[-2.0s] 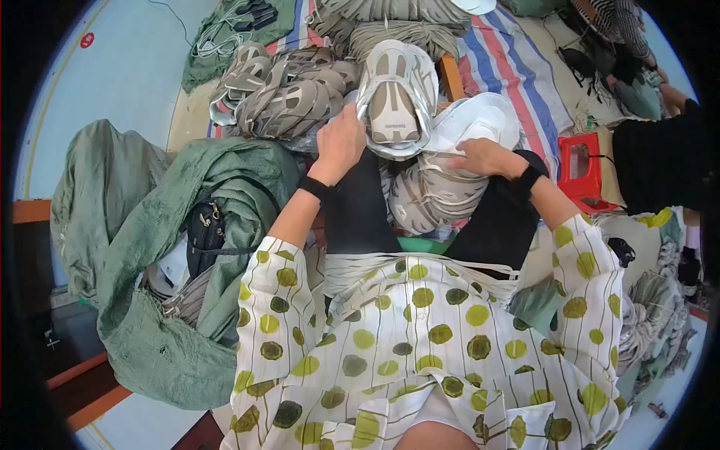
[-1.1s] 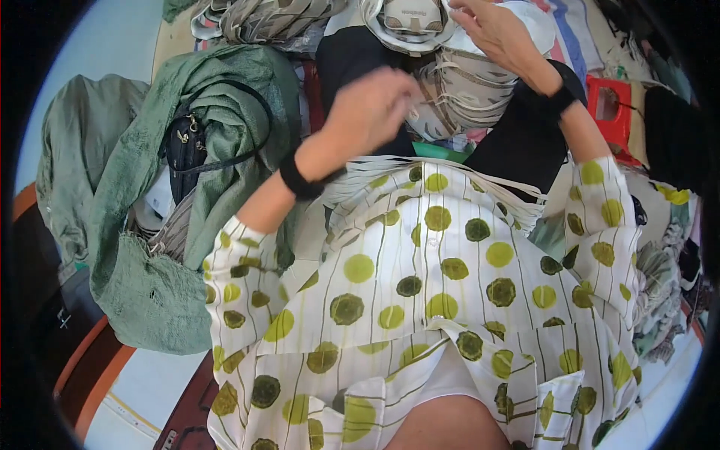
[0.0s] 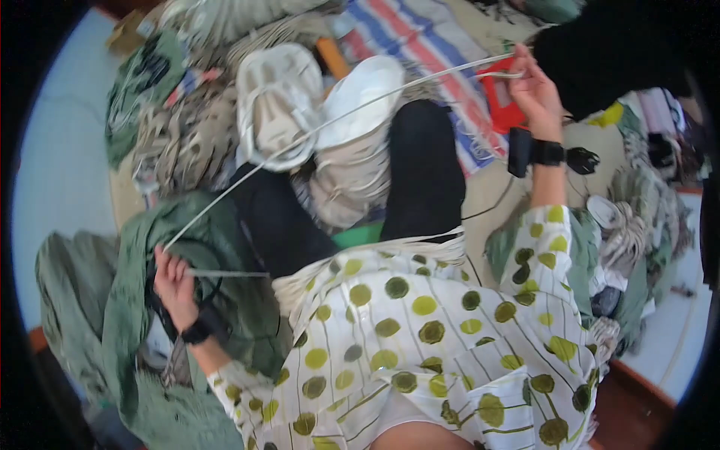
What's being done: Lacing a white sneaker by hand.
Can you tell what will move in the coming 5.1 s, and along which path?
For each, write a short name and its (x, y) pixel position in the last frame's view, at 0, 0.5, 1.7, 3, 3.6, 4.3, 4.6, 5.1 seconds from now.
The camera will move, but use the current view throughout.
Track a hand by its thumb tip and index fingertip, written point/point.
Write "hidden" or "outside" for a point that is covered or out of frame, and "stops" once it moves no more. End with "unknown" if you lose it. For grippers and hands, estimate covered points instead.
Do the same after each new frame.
white and taupe sneaker upper: (277, 108) (277, 108) (289, 106) (294, 103) (297, 102) (292, 103) stops
flat white shoelace: (332, 121) (328, 144) (344, 164) stops
left hand: (162, 254)/(159, 241) (122, 288)/(119, 274) (277, 114)/(250, 101) (282, 113)/(252, 100) stops
right hand: (533, 66)/(521, 49) (524, 75)/(517, 66) (289, 88)/(291, 82) (294, 88)/(296, 86) (274, 89)/(271, 85) (288, 88)/(294, 85) (290, 86)/(293, 83) (292, 83)/(283, 78)

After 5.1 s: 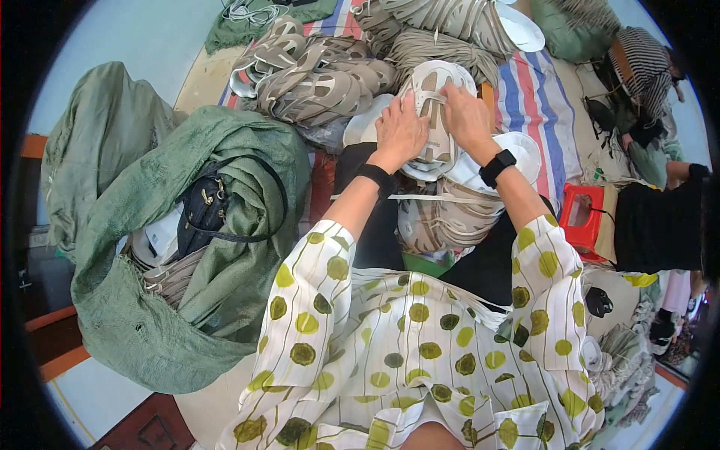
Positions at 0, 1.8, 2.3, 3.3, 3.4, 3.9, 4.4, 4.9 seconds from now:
flat white shoelace: (448, 197) (471, 131) (521, 134) (510, 143) (461, 113) (429, 101) stops
left hand: (427, 124)/(408, 93) (417, 93)/(414, 89) (333, 78)/(343, 78) unknown
right hand: (452, 105)/(448, 95) (482, 138)/(474, 130) (617, 205)/(608, 183) (651, 231)/(652, 217) (618, 179)/(613, 165) (461, 116)/(461, 117) (450, 106)/(452, 104) (446, 106)/(451, 103)

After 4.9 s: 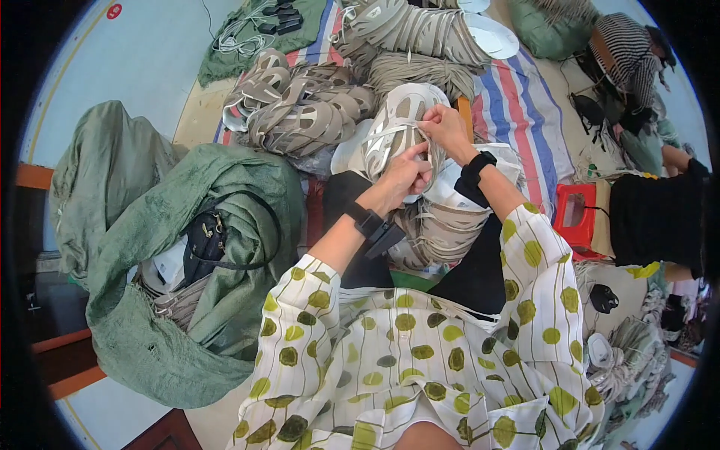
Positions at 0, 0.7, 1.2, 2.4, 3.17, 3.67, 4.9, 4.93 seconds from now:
flat white shoelace: (402, 126) (397, 117) (399, 118) (405, 115) (410, 120) (419, 123) (412, 120) (412, 122)
left hand: (429, 168)/(428, 148) (377, 124)/(375, 128) (385, 117)/(381, 115) (395, 118)/(389, 112) (385, 129)/(388, 113) (389, 130)/(392, 120) (405, 145)/(412, 137) (405, 147)/(412, 140)
right hand: (420, 125)/(426, 121) (413, 119)/(414, 119) (408, 119)/(413, 121) (406, 118)/(408, 121) (395, 159)/(396, 146) (403, 164)/(402, 149) (423, 153)/(431, 124) (422, 151)/(429, 123)

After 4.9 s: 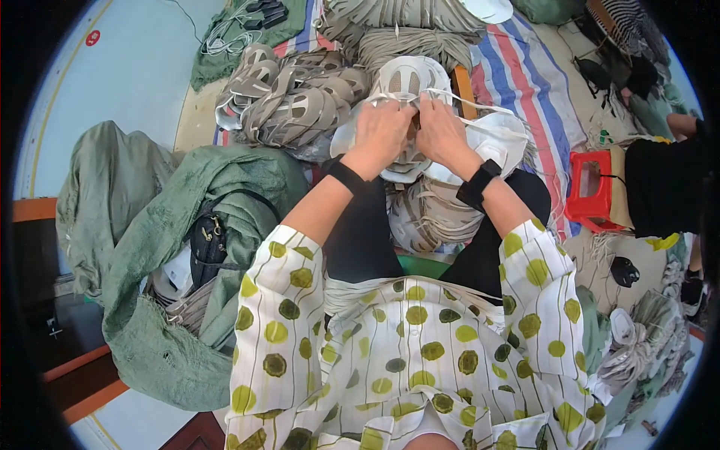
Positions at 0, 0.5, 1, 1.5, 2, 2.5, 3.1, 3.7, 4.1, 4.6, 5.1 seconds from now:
white and taupe sneaker upper: (407, 117) (407, 119) (419, 106) (403, 114) (407, 116) (407, 118) (401, 118) (402, 119) (395, 117) (411, 115) (399, 119)
flat white shoelace: (407, 98) (405, 104) (422, 102) (409, 107) (415, 100) (413, 99) (409, 110) (394, 177) (376, 184) stops
left hand: (403, 125)/(409, 117) (398, 136)/(408, 121) (411, 131)/(415, 118) (407, 138)/(398, 141) (386, 135)/(396, 124) (405, 99)/(399, 98) (406, 133)/(410, 117) (375, 313)/(378, 319) (335, 324)/(348, 333) (311, 383)/(313, 391) (322, 294)/(327, 299)
right hand: (422, 128)/(426, 97) (423, 118)/(426, 112) (429, 125)/(432, 119) (412, 131)/(413, 128) (445, 96)/(440, 100) (432, 98)/(432, 92) (414, 129)/(414, 132) (423, 104)/(423, 99) (431, 93)/(425, 84) (426, 108)/(423, 108) (412, 88)/(413, 80)

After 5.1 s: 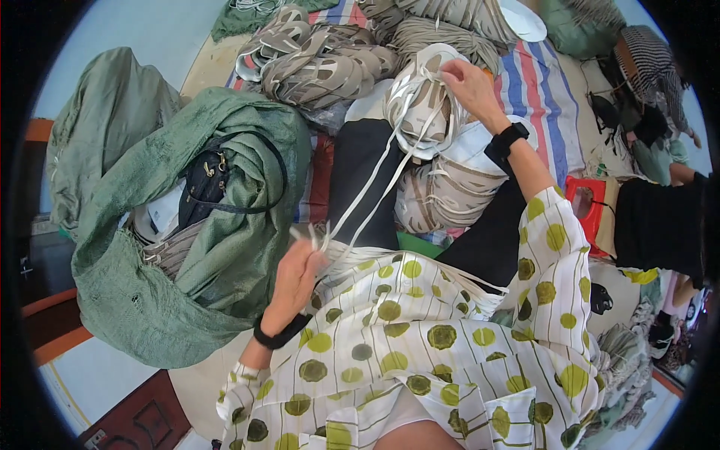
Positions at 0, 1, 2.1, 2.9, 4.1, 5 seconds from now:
flat white shoelace: (396, 152) (430, 152) (470, 68) (461, 95) (440, 98) (433, 87)
left hand: (318, 253)/(322, 259) (467, 239)/(466, 234) (37, 173)/(56, 159) (74, 73)/(81, 78) (406, 99)/(401, 93) (423, 116)/(429, 107)
right hand: (447, 76)/(448, 70) (434, 70)/(433, 64) (454, 77)/(455, 77) (584, 198)/(574, 186) (553, 287)/(548, 273) (467, 156)/(465, 146)

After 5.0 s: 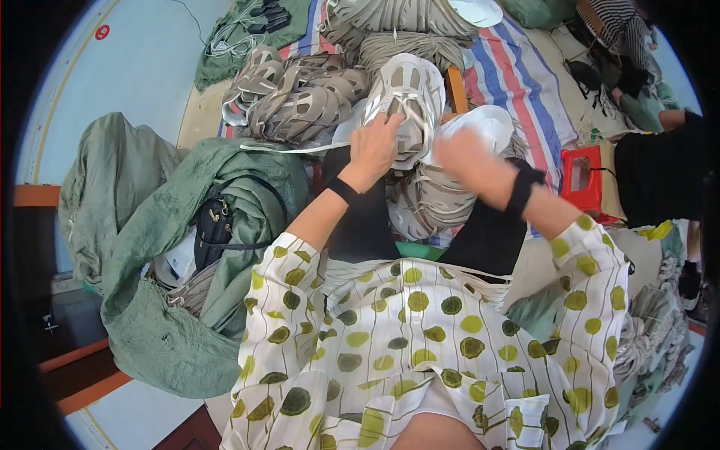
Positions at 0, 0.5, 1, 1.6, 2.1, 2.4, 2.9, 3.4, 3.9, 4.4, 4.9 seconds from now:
flat white shoelace: (403, 99) (408, 102) (413, 99) (406, 101) (405, 101) (406, 102) (410, 101) (420, 104) (426, 105) (420, 106) (412, 104)
left hand: (400, 129)/(403, 118) (392, 130)/(395, 141) (230, 145)/(238, 135) (126, 154)/(130, 140) (372, 96)/(372, 96) (380, 99)/(376, 101) (388, 93)/(385, 89) (410, 101)/(413, 94) (425, 105)/(424, 104) (426, 114)/(422, 115) (432, 146)/(423, 125)
right hand: (450, 157)/(446, 148) (462, 205)/(455, 189) (633, 235)/(634, 214) (614, 131)/(604, 117) (449, 90)/(450, 98) (442, 97)/(441, 102) (442, 95)/(444, 100) (435, 101)/(439, 102) (438, 105)/(442, 106) (437, 114)/(434, 117) (440, 101)/(441, 106)

